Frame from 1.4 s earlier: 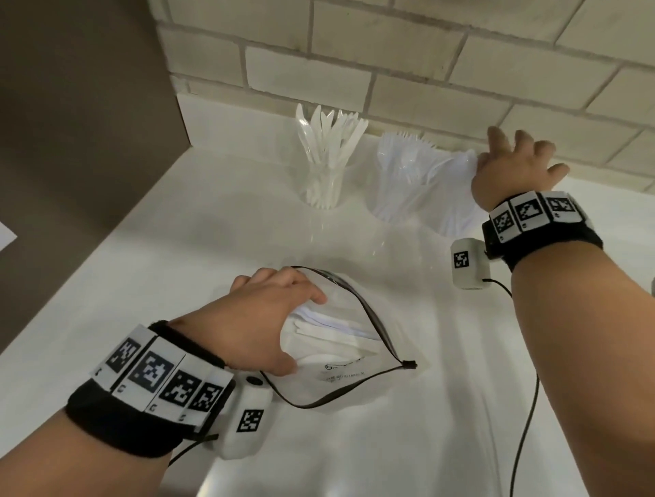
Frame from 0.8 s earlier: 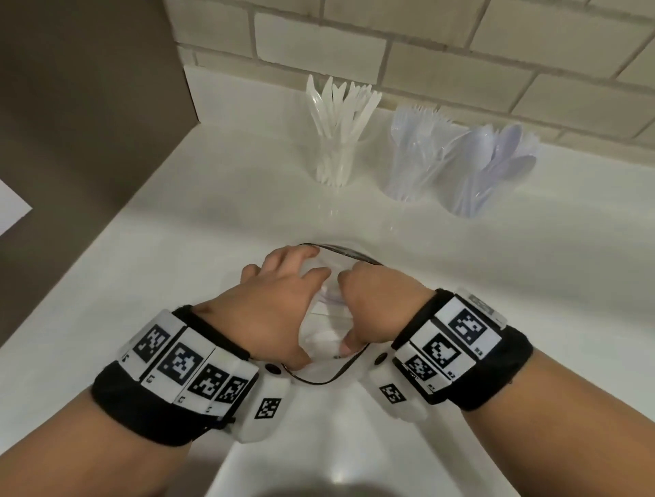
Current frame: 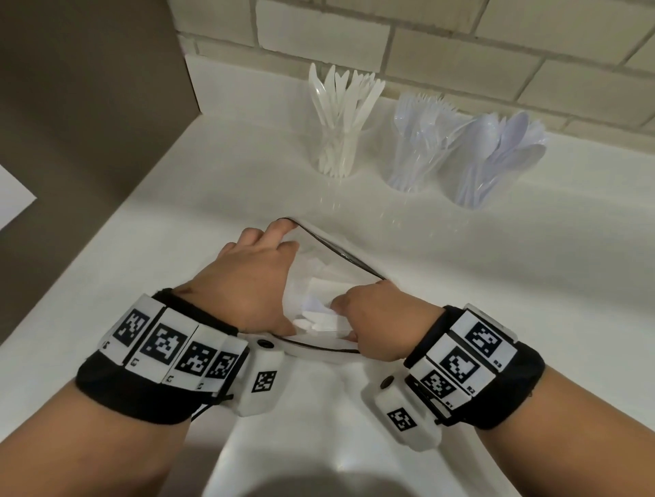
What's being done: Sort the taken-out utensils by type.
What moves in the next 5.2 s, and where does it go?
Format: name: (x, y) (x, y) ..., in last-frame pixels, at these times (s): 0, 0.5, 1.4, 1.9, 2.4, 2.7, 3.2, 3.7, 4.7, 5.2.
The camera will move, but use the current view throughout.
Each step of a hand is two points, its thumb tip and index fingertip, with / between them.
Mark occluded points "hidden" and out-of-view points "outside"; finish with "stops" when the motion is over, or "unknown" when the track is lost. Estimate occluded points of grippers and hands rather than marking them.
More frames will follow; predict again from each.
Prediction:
clear zip bag with black zipper: (327, 292) (320, 296) (335, 292) (312, 305) stops
bunch of white plastic knives: (322, 321) (334, 321) (393, 225) (364, 218) (282, 142) (293, 115) (312, 169) (314, 189) (395, 19) hidden
bunch of translucent plastic forks: (317, 304) (316, 302) (412, 208) (373, 195) (259, 88) (293, 108) (309, 193) (299, 185) (234, 167) (259, 180)
left hand: (302, 337)/(305, 250) (284, 306)/(299, 249) (283, 319)/(306, 271) (324, 161)/(332, 175) (285, 87)/(298, 110) (328, 119)/(332, 138) (340, 193)/(329, 182) (310, 169)/(328, 196) (243, 166)/(259, 185) (268, 180)/(284, 200)
right hand: (350, 323)/(332, 310) (355, 329)/(342, 328) (374, 235)/(369, 230) (335, 211)/(332, 202) (290, 271)/(289, 244) (289, 280)/(262, 230) (293, 148)/(332, 137) (314, 154)/(312, 152) (394, 26)/(392, 19) (366, 79)/(358, 46)

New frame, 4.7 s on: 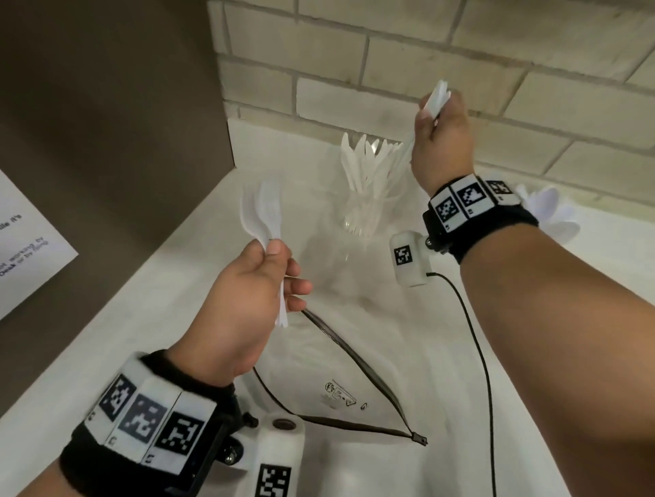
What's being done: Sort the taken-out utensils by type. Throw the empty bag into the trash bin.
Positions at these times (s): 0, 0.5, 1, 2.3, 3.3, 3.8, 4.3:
clear zip bag with black zipper: (333, 379) (333, 379) (333, 379) (377, 352) (350, 271) (343, 304) (358, 270)
bunch of translucent plastic forks: (272, 246) (294, 258) (340, 269) hidden hidden hidden hidden
left hand: (279, 238)/(293, 259) (301, 252)/(316, 274) (350, 258)/(368, 298) (359, 364)/(381, 331) (344, 283)/(346, 253) (294, 291)/(319, 297) (370, 314)/(354, 249)
right hand: (428, 111)/(426, 104) (398, 153)/(391, 123) (334, 232)/(326, 220) (467, 192)/(468, 170) (361, 281)/(367, 286) (407, 277)/(374, 293) (376, 303)/(387, 279)

